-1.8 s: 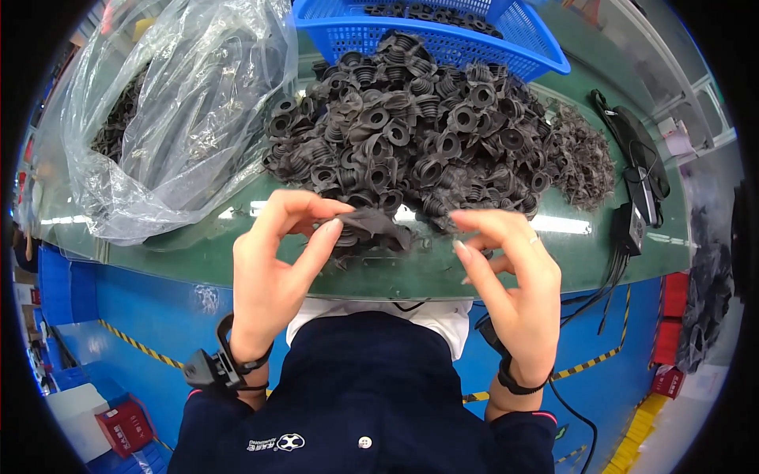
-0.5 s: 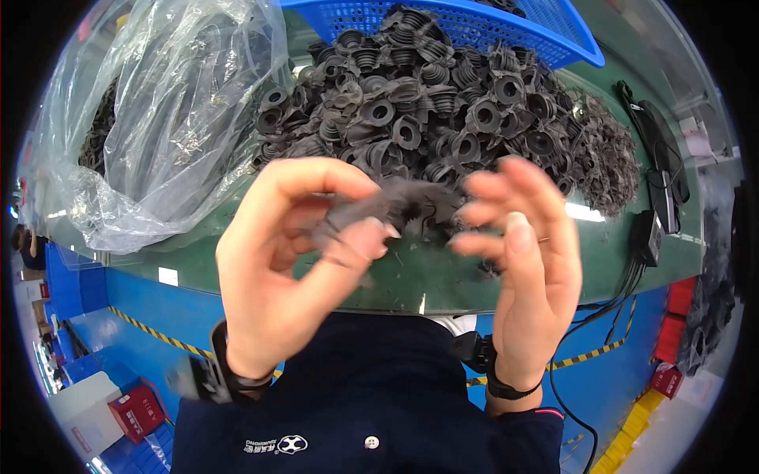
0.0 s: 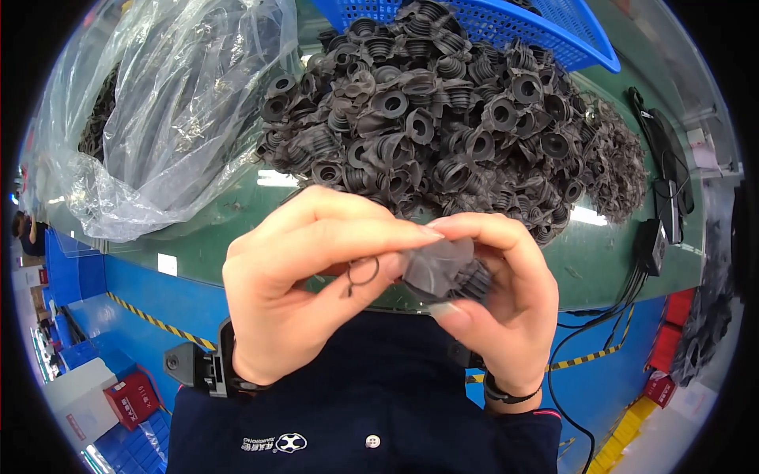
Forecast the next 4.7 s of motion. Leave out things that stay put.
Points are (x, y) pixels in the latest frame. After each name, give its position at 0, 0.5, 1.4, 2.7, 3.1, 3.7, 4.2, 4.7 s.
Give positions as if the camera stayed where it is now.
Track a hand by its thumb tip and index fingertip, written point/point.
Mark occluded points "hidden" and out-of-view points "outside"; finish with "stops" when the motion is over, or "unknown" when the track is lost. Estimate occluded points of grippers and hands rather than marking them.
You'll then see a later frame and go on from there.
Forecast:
strip of black rubber grommets joined by flash: (441, 270) (432, 289) (422, 255) (368, 251) (381, 196) (355, 212) (330, 229) hidden
black ribbed rubber grommet: hidden hidden (488, 293) (487, 293) (459, 285) (475, 290) (462, 337) (453, 312)
left hand: (392, 261)/(410, 235) (348, 216)/(363, 199) (262, 171)/(301, 141) (364, 234)/(360, 220) (426, 300)/(411, 263) (420, 283)/(419, 265) (383, 212)/(379, 225) (386, 239)/(378, 226)
right hand: (434, 293)/(448, 222) (433, 318)/(446, 275) (497, 302)/(477, 207) (462, 320)/(504, 314) (444, 317)/(476, 292) (454, 319)/(485, 299) (445, 353)/(468, 340) (437, 321)/(463, 333)

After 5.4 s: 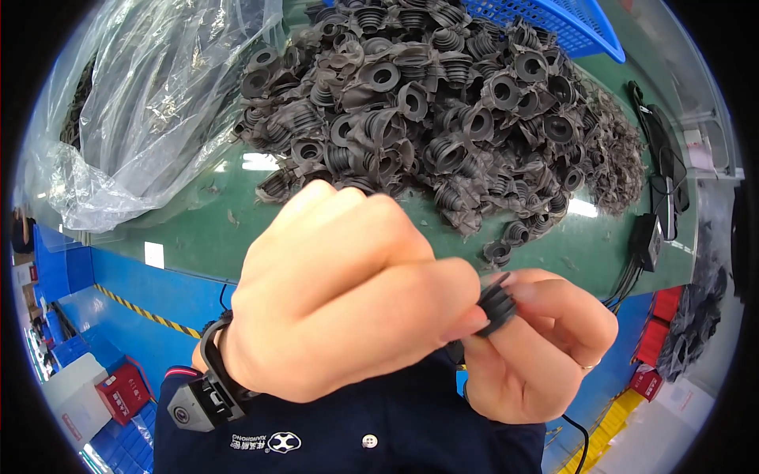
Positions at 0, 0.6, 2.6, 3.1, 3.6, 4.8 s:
strip of black rubber grommets joined by flash: hidden hidden (369, 200) (400, 195) (360, 203) (384, 206)
black ribbed rubber grommet: (493, 308) (491, 308) (415, 267) (451, 272) (419, 277) (455, 300)
left hand: (468, 347)/(435, 279) (339, 197)/(330, 188) (389, 244)/(380, 248) (426, 250)/(412, 255) (391, 256)/(378, 259) (423, 300)/(413, 267)

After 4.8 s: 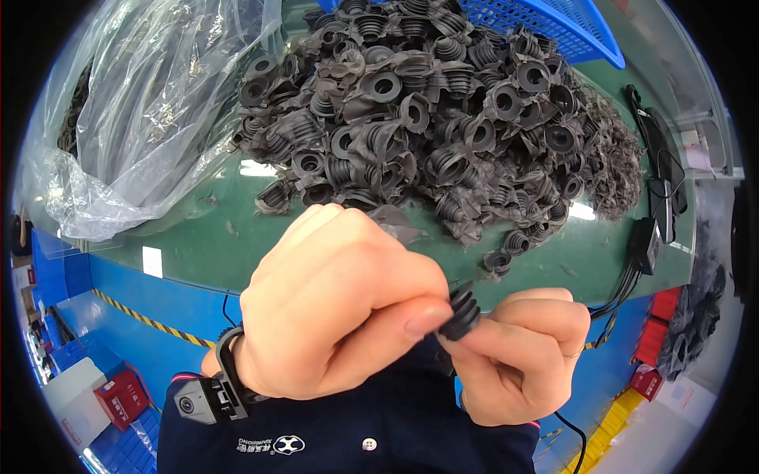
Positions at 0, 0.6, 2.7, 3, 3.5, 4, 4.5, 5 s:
strip of black rubber grommets joined by flash: (391, 223) (327, 192) (362, 195) (345, 273) hidden hidden hidden hidden
black ribbed rubber grommet: (459, 313) (493, 318) (494, 308) (514, 298) (501, 339) (486, 341) (468, 341) (452, 343)
left hand: (431, 316)/(419, 281) (390, 282)/(397, 243) (415, 222)/(392, 210) (441, 340)/(418, 194) (493, 345)/(469, 263) (406, 223)/(368, 242) (415, 221)/(393, 226) (441, 280)/(436, 272)
right hand: (432, 336)/(466, 325) (431, 344)/(500, 332) (462, 320)/(495, 312) (529, 274)/(479, 271) (503, 292)/(455, 305) (496, 301)/(461, 330) (479, 298)/(453, 326) (466, 292)/(458, 325)

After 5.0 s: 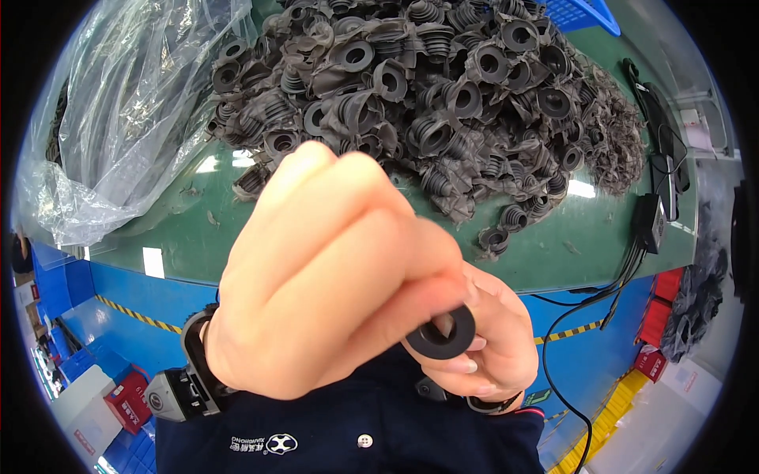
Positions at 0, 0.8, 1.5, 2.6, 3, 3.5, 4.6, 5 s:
strip of black rubber grommets joined by flash: hidden (358, 156) (370, 193) (385, 186) (363, 190) (321, 279) (401, 288) (343, 242)
black ribbed rubber grommet: (441, 329) (448, 327) (488, 344) (502, 335) (506, 331) (508, 303) (451, 277) (432, 268)
left hand: (425, 258)/(418, 249) (413, 256)/(410, 251) (466, 370)/(428, 299) (476, 320)/(459, 281) (381, 225)/(351, 247) (422, 321)/(411, 234) (383, 299)/(391, 224) (400, 246)/(364, 228)
right hand: (457, 272)/(449, 309) (464, 272)/(458, 314) (500, 284)/(479, 308) (517, 279)/(495, 302) (522, 275)/(506, 306) (522, 260)/(492, 285) (431, 252)/(403, 256) (359, 275)/(396, 169)

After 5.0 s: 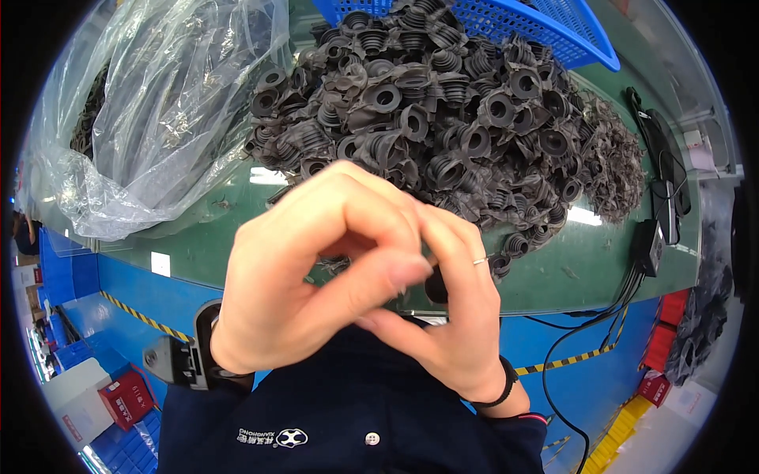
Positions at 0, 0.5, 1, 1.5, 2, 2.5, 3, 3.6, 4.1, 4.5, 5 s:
strip of black rubber grommets joined by flash: (368, 261) (427, 262) (423, 264) (402, 261) (429, 254) (415, 268) (383, 262) (387, 240) (387, 263) (379, 245) (365, 278)
black ribbed rubber grommet: (439, 286) (467, 278) (494, 271) (493, 280) (491, 291) (479, 282) (477, 265) (482, 287) (487, 306) (490, 321) (519, 341)
black ribbed rubber grommet: hidden hidden hidden hidden hidden hidden hidden (468, 284) (470, 293) (437, 254) (462, 293)
left hand: (416, 264)/(388, 250) (337, 279)/(399, 183) (353, 265)/(394, 241) (351, 252)/(371, 228) (357, 255)/(379, 243) (357, 276)/(378, 255) (386, 301)/(371, 268) (337, 206)/(341, 207) (407, 305)/(437, 265) (374, 259)/(414, 254) (374, 248)/(367, 229)
right hand: (376, 291)/(412, 202) (423, 284)/(418, 249) (431, 259)/(457, 198) (425, 273)/(428, 237) (443, 297)/(449, 226) (417, 295)/(429, 245) (420, 277)/(436, 217) (465, 291)/(459, 205) (491, 286)/(430, 218) (436, 281)/(455, 264) (438, 317)/(470, 297)

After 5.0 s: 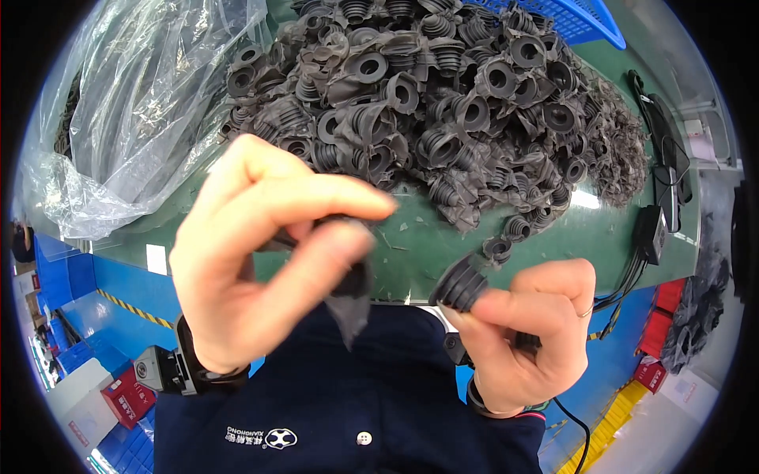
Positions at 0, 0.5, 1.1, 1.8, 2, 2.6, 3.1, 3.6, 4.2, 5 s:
strip of black rubber grommets joined by flash: (346, 273) (352, 258) (398, 274) (365, 227) (359, 223) (334, 304) (383, 275) (348, 218) (287, 232) (410, 262)
black ribbed rubber grommet: hidden hidden hidden (408, 319) (430, 289) (393, 283) (410, 272) (418, 237) (456, 289) hidden
left hand: (356, 236)/(348, 214) (338, 275)/(288, 327) (339, 288)/(330, 250) (288, 172)/(279, 160) (273, 191)/(290, 174) (353, 363)/(400, 310) (400, 335)/(417, 300) (357, 262)/(378, 249) (315, 213)/(308, 206) (403, 312)/(380, 226)
right hand: (433, 312)/(470, 292) (459, 276)/(482, 253) (409, 309)/(428, 244) (414, 295)/(397, 193) (462, 274)/(400, 188) (431, 286)/(377, 231) (438, 287)/(381, 230) (414, 285)/(444, 257) (437, 317)/(475, 307) (432, 264)/(432, 258)

